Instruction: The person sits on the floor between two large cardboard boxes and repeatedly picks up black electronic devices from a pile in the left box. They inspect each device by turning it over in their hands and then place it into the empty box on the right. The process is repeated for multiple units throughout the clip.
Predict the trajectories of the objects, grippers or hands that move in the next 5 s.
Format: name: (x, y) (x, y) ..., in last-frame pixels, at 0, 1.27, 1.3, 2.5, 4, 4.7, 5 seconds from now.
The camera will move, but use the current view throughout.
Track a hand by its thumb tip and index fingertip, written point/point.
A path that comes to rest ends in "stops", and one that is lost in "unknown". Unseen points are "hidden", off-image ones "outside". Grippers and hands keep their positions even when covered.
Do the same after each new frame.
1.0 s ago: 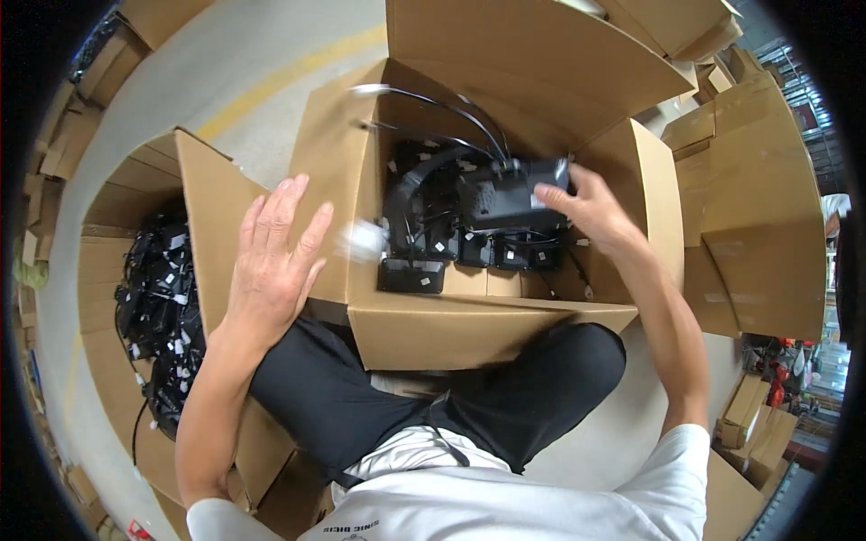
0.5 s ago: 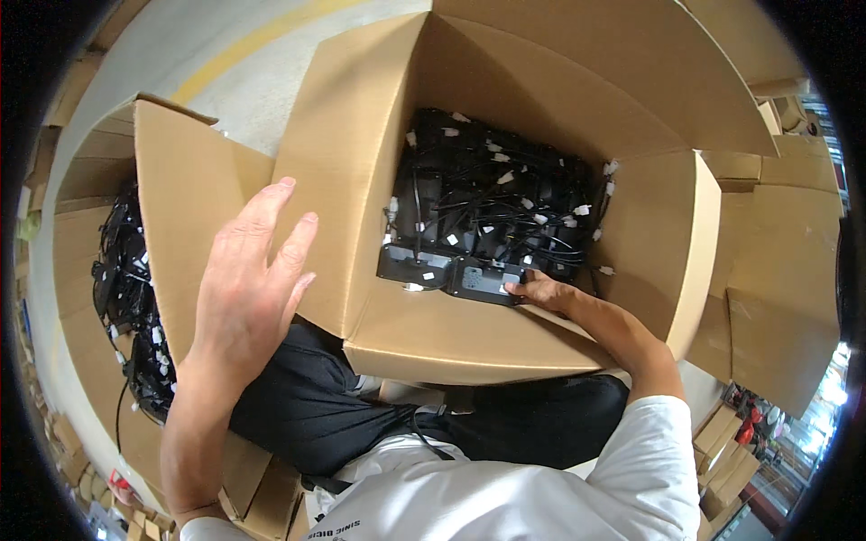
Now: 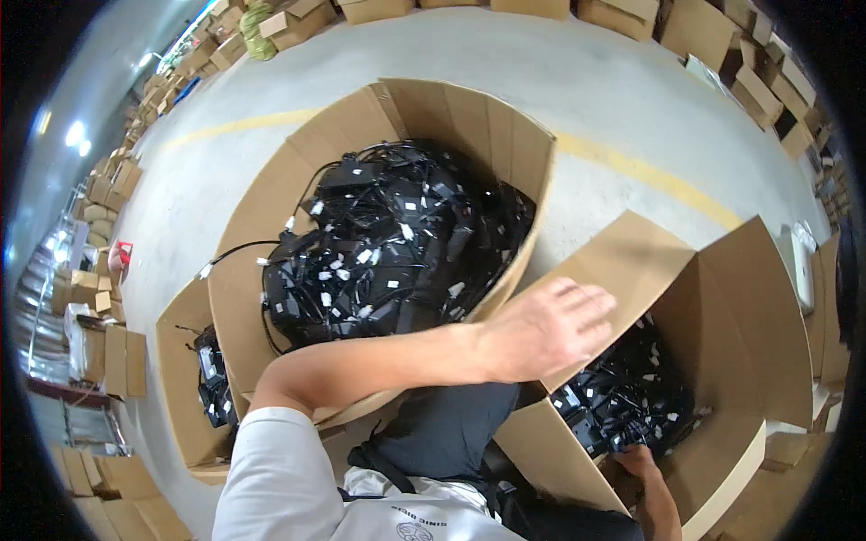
black electronic device with cables: (616, 441) hidden hidden hidden (585, 430) stops
black electronic device with cables: hidden (368, 274) (372, 273) (392, 338) (617, 480) (603, 475) (599, 470)
left hand: (585, 350)/(605, 322) (322, 311)/(348, 240) (331, 314)/(355, 240) (353, 345)/(352, 250) (524, 321)/(549, 306) (515, 313)/(540, 298) (513, 317)/(539, 300)
right hand: (619, 453)/(623, 453) (432, 276)/(464, 203) (405, 248)/(433, 193) (419, 368)/(467, 313) (635, 475)/(631, 481) (613, 483)/(627, 485) (601, 485)/(622, 472)

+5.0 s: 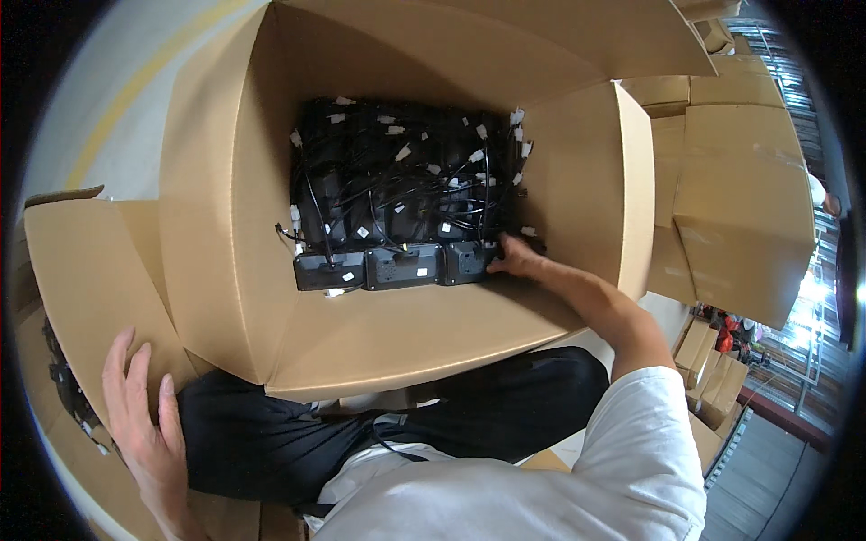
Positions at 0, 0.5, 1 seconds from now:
right hand: (487, 273)/(496, 239) (468, 279)/(462, 245) (465, 234)/(489, 223)

